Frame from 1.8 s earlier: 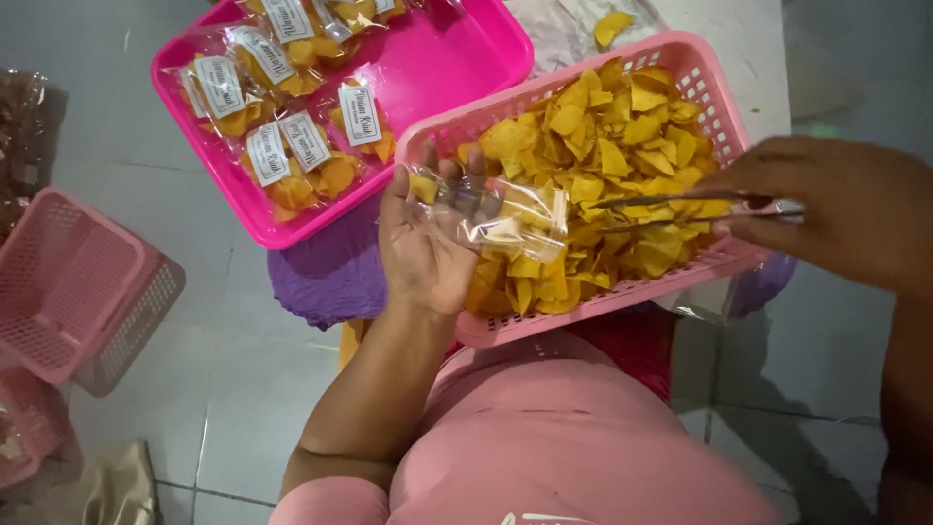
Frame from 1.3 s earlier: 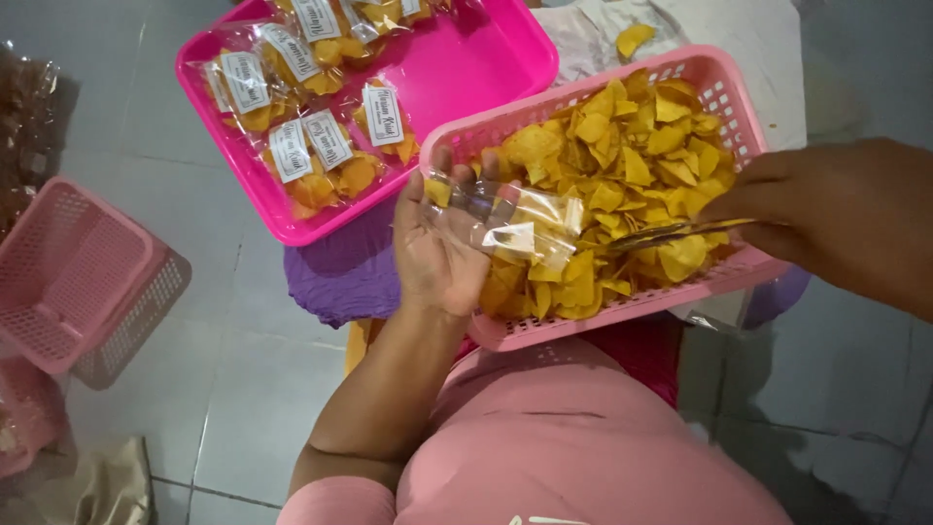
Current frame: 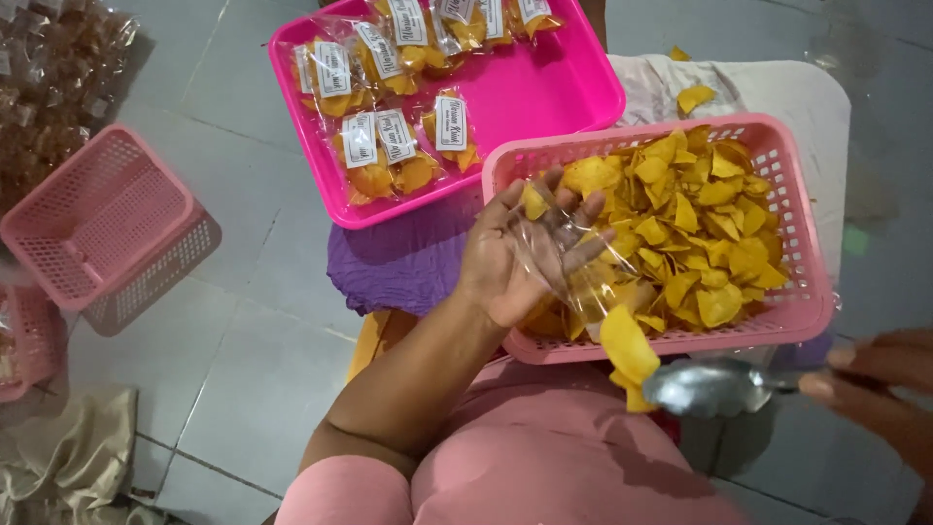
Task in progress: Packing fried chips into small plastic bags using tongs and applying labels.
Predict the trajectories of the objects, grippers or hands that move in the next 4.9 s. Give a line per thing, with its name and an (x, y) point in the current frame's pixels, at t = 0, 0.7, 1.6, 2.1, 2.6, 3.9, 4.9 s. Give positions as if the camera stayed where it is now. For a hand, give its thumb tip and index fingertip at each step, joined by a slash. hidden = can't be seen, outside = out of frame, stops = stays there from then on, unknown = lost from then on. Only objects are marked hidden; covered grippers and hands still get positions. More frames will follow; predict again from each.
metal tongs: (758, 385) (756, 351) (668, 264) (813, 292) (776, 270) (797, 258) (705, 264)
small clear plastic bag: (571, 260) (582, 277) (566, 222) (560, 220) (556, 229) (539, 222) (549, 227)
left hand: (524, 182)/(554, 177) (550, 196)/(585, 191) (564, 197)/(592, 177) (543, 200)/(579, 192) (538, 208)/(571, 191) (523, 203)/(550, 188) (537, 212)/(580, 205)
right hand: (821, 405)/(834, 352) (823, 385)/(808, 320) (724, 306)/(704, 267) (851, 323)/(844, 282) (796, 305)/(797, 259) (823, 282)/(818, 247) (738, 302)/(737, 241)

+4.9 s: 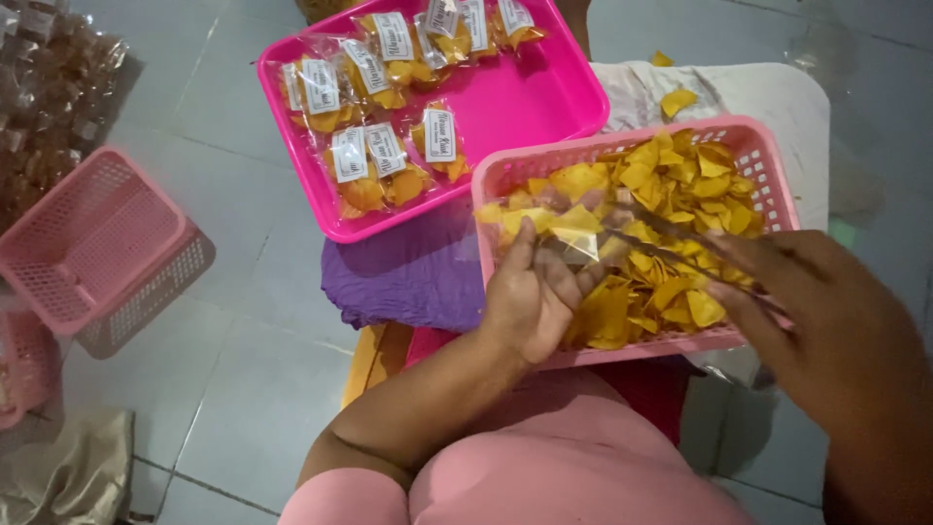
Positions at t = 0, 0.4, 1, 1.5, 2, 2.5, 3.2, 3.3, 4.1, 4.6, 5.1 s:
metal tongs: (697, 260) (762, 266) (750, 253) (768, 235) (792, 261) (698, 242) (720, 244) (737, 243) (700, 244) (716, 258) (716, 258)
small clear plastic bag: (542, 229) (555, 224) (536, 220) (538, 225) (546, 221) (540, 226) (575, 211) (572, 212) (582, 209) (599, 187) (616, 197)
left hand: (530, 214)/(572, 206) (533, 208)/(577, 193) (518, 210)/(548, 214) (527, 208)/(573, 203) (534, 210)/(573, 205) (539, 221)/(581, 192) (567, 211)/(597, 212) (564, 210)/(588, 211) (558, 206)/(592, 172) (537, 204)/(596, 202) (521, 207)/(563, 167)
right hand: (730, 295)/(726, 236) (797, 295)/(794, 249) (785, 282)/(774, 240) (814, 264)/(796, 226) (812, 283)/(795, 245) (732, 263)/(723, 235) (754, 291)/(758, 231) (765, 285)/(767, 230) (696, 253)/(707, 216) (652, 227)/(665, 212) (734, 197)/(683, 179)

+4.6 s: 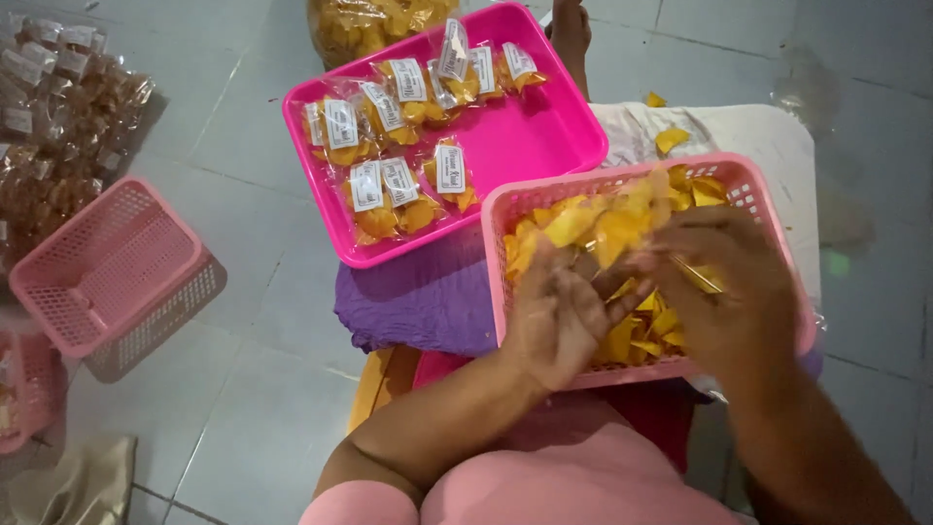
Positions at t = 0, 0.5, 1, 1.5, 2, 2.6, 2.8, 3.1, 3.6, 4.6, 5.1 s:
metal tongs: (697, 274) (697, 274) (697, 274) (697, 274) (718, 295) (869, 323) outside (918, 322) (876, 316) (832, 250) (835, 214)
small clear plastic bag: (598, 222) (614, 231) (616, 273) (559, 250) (552, 256) (569, 274) (569, 281) (573, 285) (579, 284) (593, 304) (596, 274)
left hand: (541, 237)/(595, 235) (526, 240)/(564, 203) (545, 263)/(590, 226) (513, 260)/(536, 212) (515, 266)/(524, 224) (527, 280)/(535, 246) (532, 283)/(538, 250) (539, 285)/(546, 254) (538, 301)/(551, 252) (573, 309)/(587, 276) (551, 292)/(575, 253)
right hand: (647, 258)/(658, 244) (718, 231)/(673, 216) (734, 265)/(697, 249) (753, 352)/(765, 293) (764, 361)/(772, 327) (824, 329)/(838, 311) outside outside (876, 312)/(873, 310) (919, 203)/(910, 214) outside

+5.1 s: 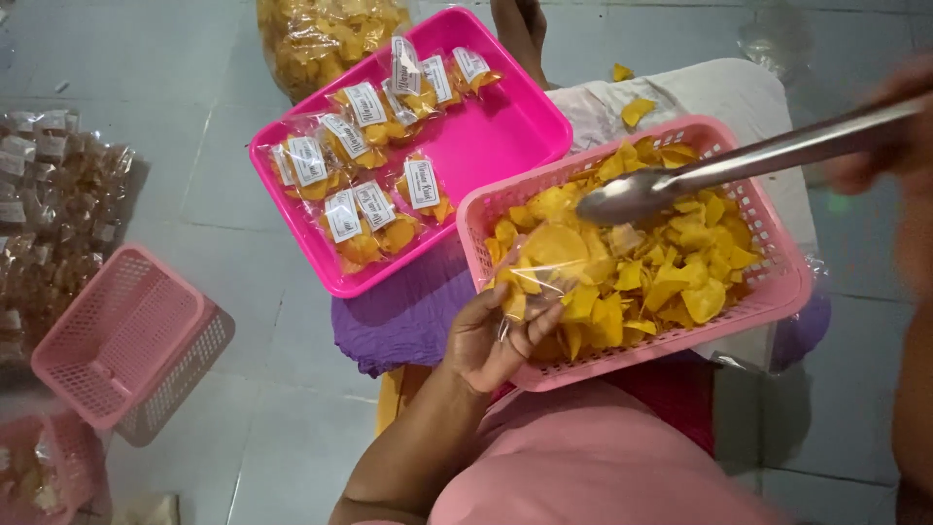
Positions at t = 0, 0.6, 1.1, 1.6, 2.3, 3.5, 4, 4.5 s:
metal tongs: (744, 163) (867, 207) (735, 300) (735, 256) (845, 185) (811, 225) (785, 198) (761, 173)
small clear plastic bag: (551, 260) (532, 239) (522, 243) (523, 244) (524, 255) (529, 255) (534, 253) (547, 263)
left hand: (509, 286)/(529, 242) (492, 273)/(515, 242) (484, 273)/(503, 251) (488, 275)/(508, 252) (499, 277)/(515, 233) (489, 265)/(505, 228) (487, 266)/(511, 226) (512, 269)/(534, 234)
right hand: (908, 127)/(856, 96) outside (720, 327)/(748, 316) (724, 277)/(744, 264) outside (890, 212)/(899, 213) unknown

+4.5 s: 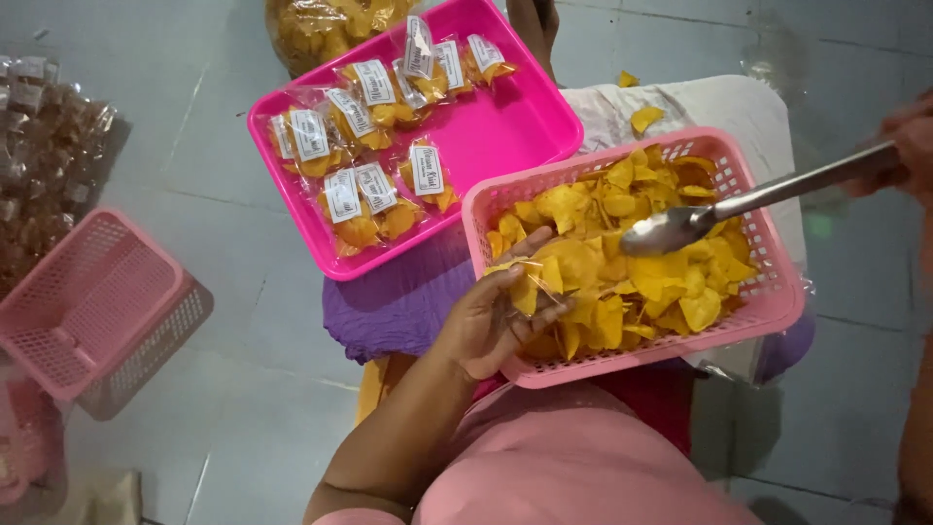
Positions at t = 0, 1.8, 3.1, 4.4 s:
metal tongs: (773, 194) hidden (654, 288) (654, 288)
small clear plastic bag: (561, 267) (566, 219) (591, 247) (594, 255)
left hand: (526, 270)/(549, 236) (520, 258)/(527, 258) (553, 278)/(568, 229) (616, 312)/(574, 232)

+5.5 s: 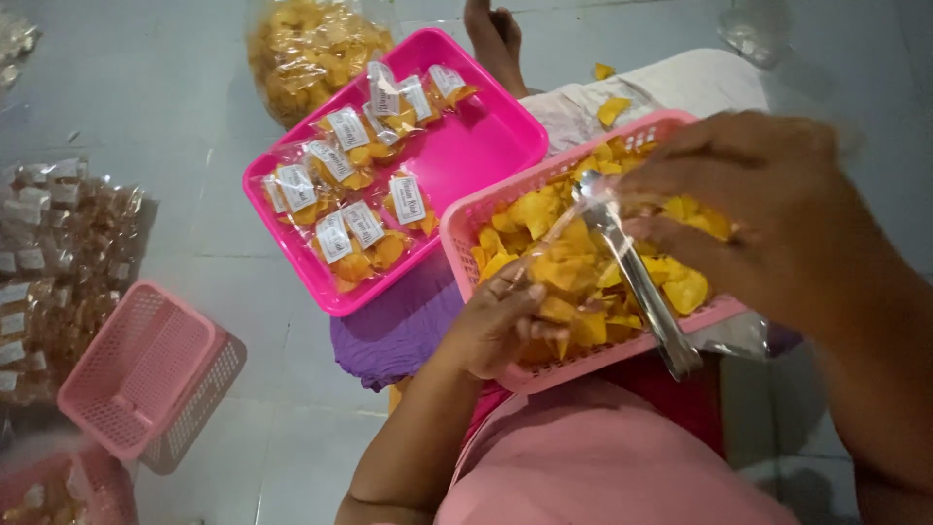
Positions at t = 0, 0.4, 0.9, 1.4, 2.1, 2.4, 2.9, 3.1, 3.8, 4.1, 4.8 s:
small clear plastic bag: (571, 260) (524, 266) (519, 259) (520, 268) (564, 301) (575, 311) (555, 313) (547, 325) (564, 314) (573, 317) (563, 320)
white printed paper label: hidden hidden hidden hidden (836, 311) (815, 249) (664, 234) (650, 264) (613, 295) (624, 302) (619, 299)
left hand: (546, 291)/(561, 264) (509, 315)/(521, 287) (509, 301)/(514, 268) (514, 311)/(519, 274) (538, 338)/(548, 301) (537, 353)/(549, 298) (517, 356)/(538, 307) (513, 361)/(533, 308) (521, 348)/(531, 305) (522, 350)/(532, 308) (529, 348)/(540, 307)
right hand: (651, 235)/(643, 188) (882, 252)/(883, 250) (687, 354)/(697, 349) (695, 349)/(692, 346) (856, 315)/(873, 304) (835, 252)/(844, 240) (683, 240)/(676, 227) (673, 260)/(656, 255) (635, 287)/(616, 293) (659, 272)/(627, 274) (620, 309)/(609, 312)

